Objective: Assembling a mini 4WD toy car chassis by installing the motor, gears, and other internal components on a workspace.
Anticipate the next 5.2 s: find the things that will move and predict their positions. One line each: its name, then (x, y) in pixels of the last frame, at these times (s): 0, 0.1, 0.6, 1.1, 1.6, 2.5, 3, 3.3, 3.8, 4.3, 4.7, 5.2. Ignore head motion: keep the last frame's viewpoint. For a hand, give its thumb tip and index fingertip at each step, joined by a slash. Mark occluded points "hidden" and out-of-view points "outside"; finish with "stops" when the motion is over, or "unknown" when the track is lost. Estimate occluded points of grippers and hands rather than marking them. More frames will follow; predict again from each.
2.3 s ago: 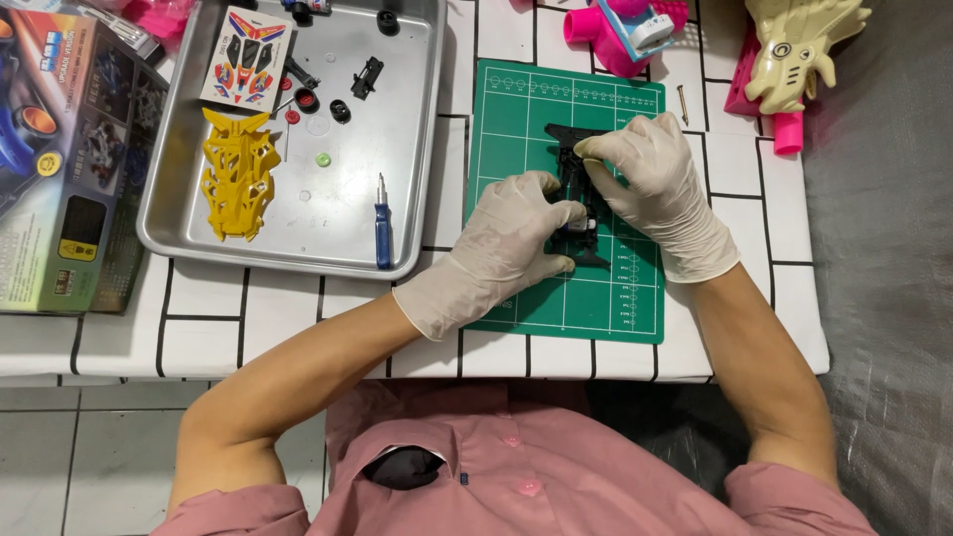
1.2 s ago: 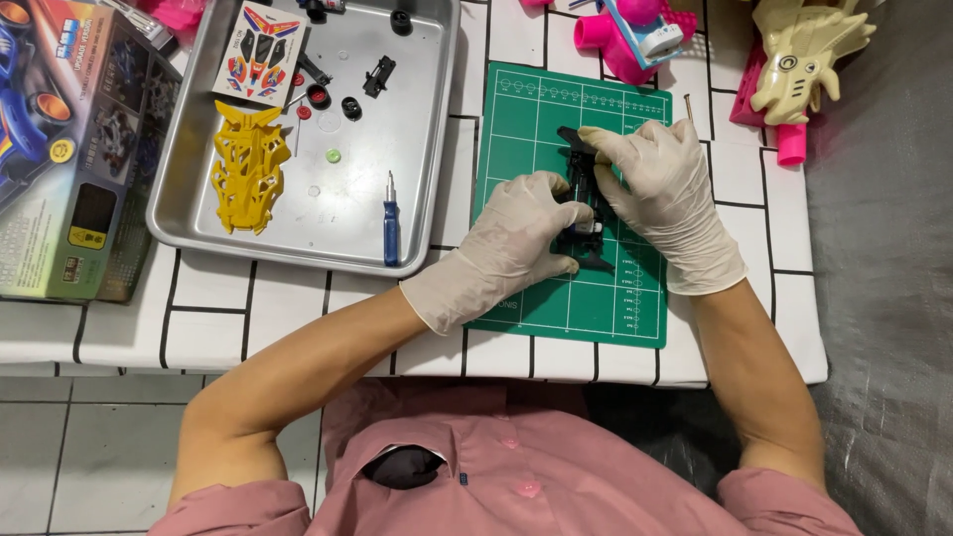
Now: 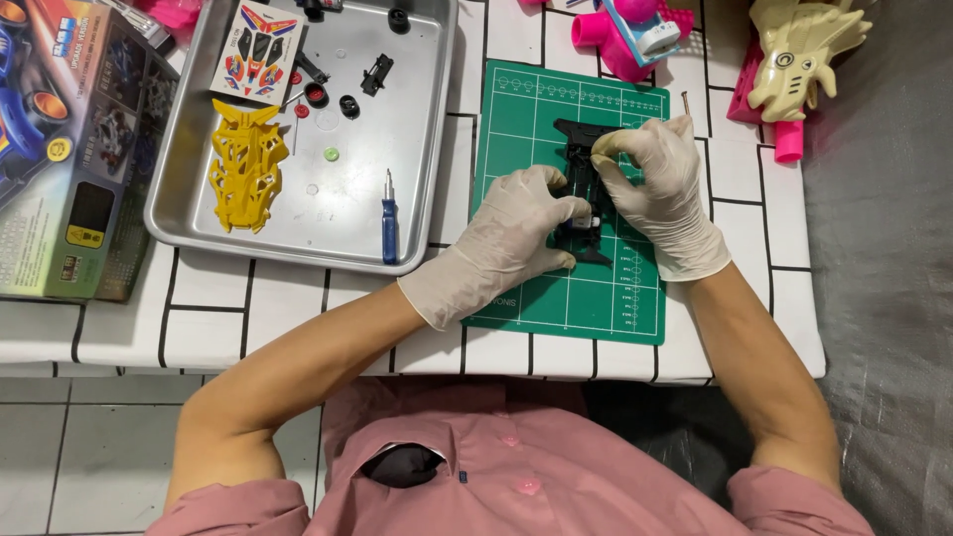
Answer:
black toy car chassis with motor: (582, 194) (583, 194) (579, 204) (574, 217) (569, 215) (563, 216) (566, 217) (565, 216) (567, 226) (566, 221) stops
left hand: (570, 265)/(585, 208) (571, 266)/(585, 207) (571, 171)/(567, 149) (576, 185)/(570, 182) (575, 180)/(576, 170) (578, 181)/(573, 169) (579, 183)/(574, 173) (578, 180)/(573, 171) (577, 191)/(574, 184) (570, 184)/(566, 176) (576, 186)/(575, 175) (582, 182)/(581, 168)
right hand: (597, 147)/(604, 146) (595, 149)/(603, 144) (593, 157)/(598, 160) (590, 162)/(589, 167) (583, 171)/(591, 174) (585, 171)/(588, 180) (582, 170)/(595, 183) (585, 162)/(585, 155) (594, 173)/(577, 169) (588, 176)/(592, 182) (594, 177)/(595, 175) (589, 172)/(588, 166)

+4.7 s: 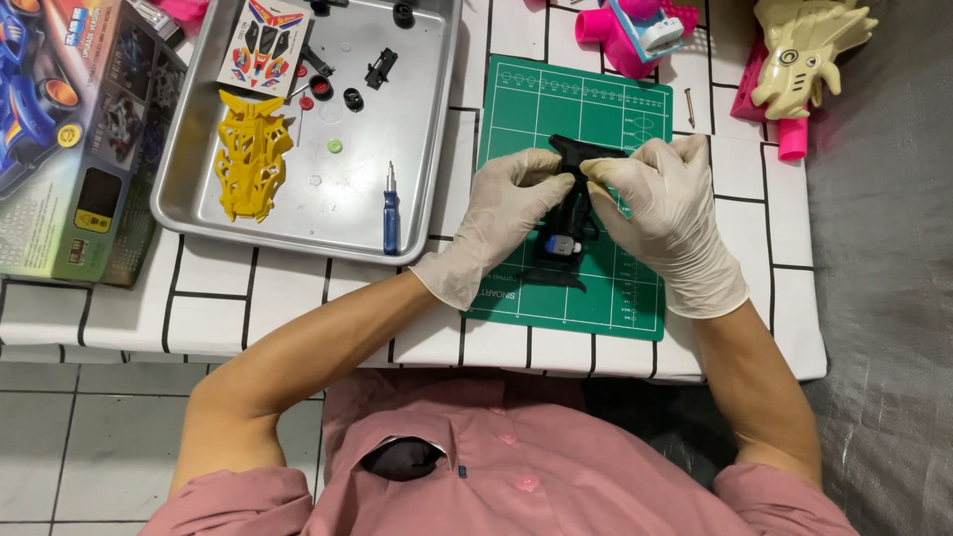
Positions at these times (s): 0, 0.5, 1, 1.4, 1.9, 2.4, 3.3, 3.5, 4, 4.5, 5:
black toy car chassis with motor: (569, 213) (569, 211) (566, 207) (562, 203) (564, 216) (559, 223) stops
left hand: (580, 180)/(579, 169) (586, 175)/(585, 162) (587, 164)/(582, 148) (580, 161)/(578, 155) (581, 177)/(575, 183) (569, 181)/(562, 195) (565, 192)/(558, 200) stops
right hand: (598, 171)/(598, 168) (593, 166)/(592, 159) (595, 161)/(599, 168) (593, 160)/(602, 146) (587, 170)/(586, 136) (591, 182)/(575, 132) (589, 185)/(581, 136) (592, 187)/(578, 137) (598, 188)/(602, 123) (590, 191)/(599, 121) (589, 189)/(597, 113)

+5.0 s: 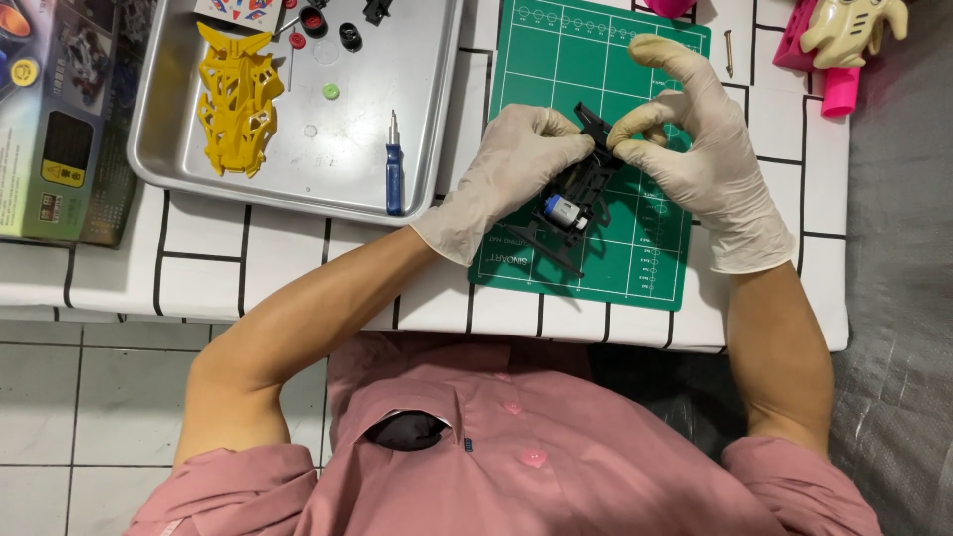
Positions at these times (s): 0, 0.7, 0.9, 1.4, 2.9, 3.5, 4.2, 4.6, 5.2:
black toy car chassis with motor: (578, 188) (576, 187) (574, 186) (582, 189) (590, 170) (585, 172) (595, 170) (602, 180) (605, 182)
left hand: (588, 147)/(578, 159) (583, 147)/(575, 157) (584, 146)/(575, 157) (591, 141)/(580, 150) (607, 124)/(596, 122) (590, 129)/(585, 126) (588, 132)/(585, 100) (588, 147)/(589, 121) (597, 166)/(604, 122)
right hand: (617, 145)/(634, 53) (615, 138)/(609, 98) (615, 136)/(611, 97) (626, 135)/(605, 79) (621, 116)/(624, 102) (613, 130)/(612, 78) (609, 141)/(621, 69) (621, 148)/(629, 53) (624, 155)/(626, 65)

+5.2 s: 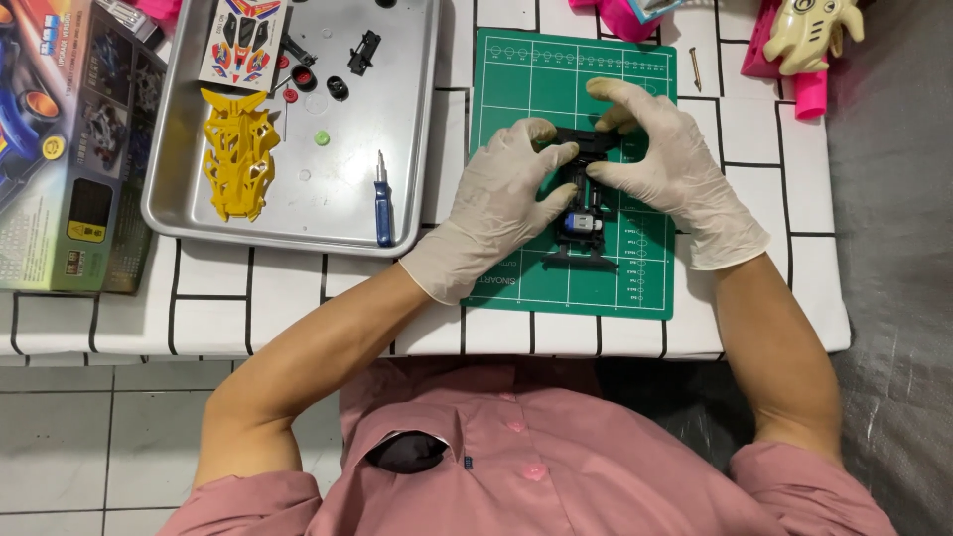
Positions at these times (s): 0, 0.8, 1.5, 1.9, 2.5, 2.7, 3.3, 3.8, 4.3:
black plastic gear cover: (365, 52) (365, 52) (365, 52) (366, 54) (558, 119) (584, 139) (568, 151) (562, 162) (603, 128)
left hand: (572, 185)/(573, 145) (578, 164)/(568, 160) (360, 74)/(367, 9) (350, 66)/(371, 46) (532, 125)/(573, 82) (553, 134)/(590, 86) (562, 163)/(586, 120) (569, 154)/(588, 124) (460, 53)/(475, 43)
right hand: (595, 174)/(586, 92) (628, 122)/(630, 62) (651, 99)/(653, 61) (642, 107)/(641, 69) (597, 121)/(601, 97) (598, 127)/(588, 126) (585, 142)/(586, 138) (569, 160)/(584, 159) (614, 122)/(627, 119)

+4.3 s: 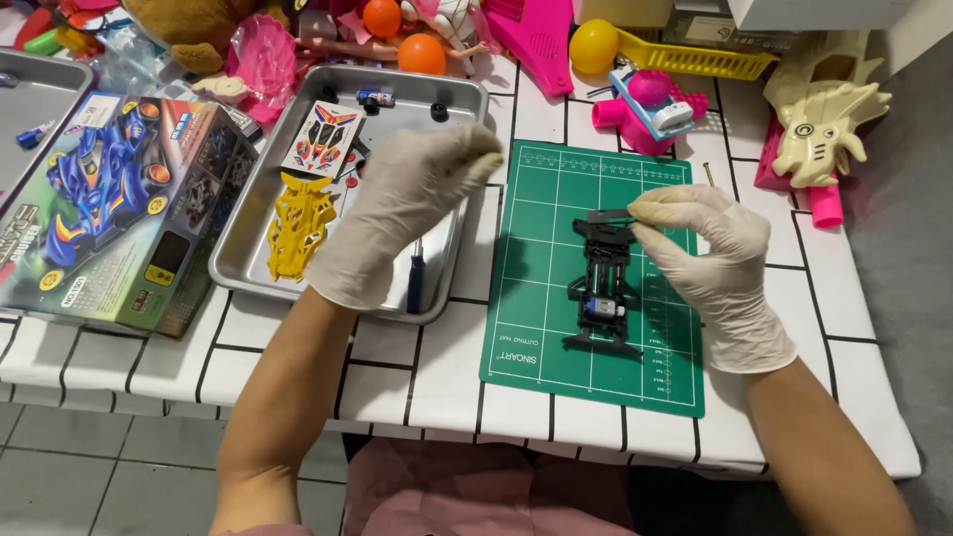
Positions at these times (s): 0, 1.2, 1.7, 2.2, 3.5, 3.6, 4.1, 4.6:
black plastic gear cover: (610, 216) (612, 235) (611, 236) stops
left hand: (489, 155)/(502, 148) (579, 304)/(592, 216) (579, 292)/(588, 225) (577, 288)/(598, 233) stops
right hand: (625, 216)/(635, 213) (627, 246)/(630, 237) (621, 248)/(626, 239) (620, 251)/(623, 242) (621, 248)/(620, 244) (621, 246)/(619, 244) (615, 249)/(613, 247) (627, 250)/(615, 239)

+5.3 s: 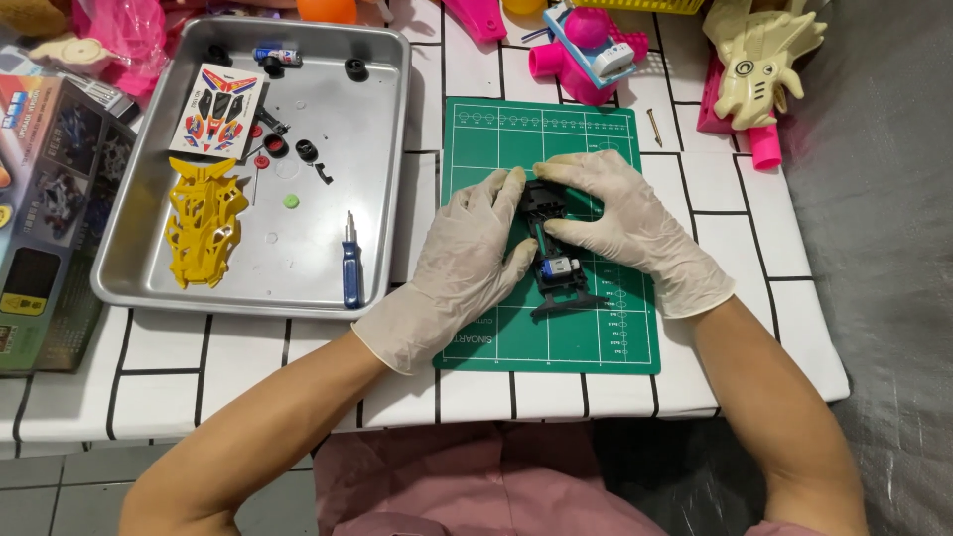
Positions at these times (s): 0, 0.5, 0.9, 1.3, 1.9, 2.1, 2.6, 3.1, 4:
left hand: (529, 242)/(518, 166) (529, 244)/(522, 170) (529, 246)/(521, 169) (527, 244)/(521, 171) (522, 240)/(520, 168) (518, 232)/(528, 164) (517, 212)/(538, 167) (339, 91)/(322, 120) (281, 165)/(299, 134)
right hand: (542, 229)/(541, 171) (551, 213)/(538, 181) (555, 211)/(542, 182) (553, 211)/(540, 181) (561, 202)/(550, 169) (571, 192)/(555, 160) (574, 189)/(558, 163) (582, 185)/(565, 157) (580, 185)/(567, 160)

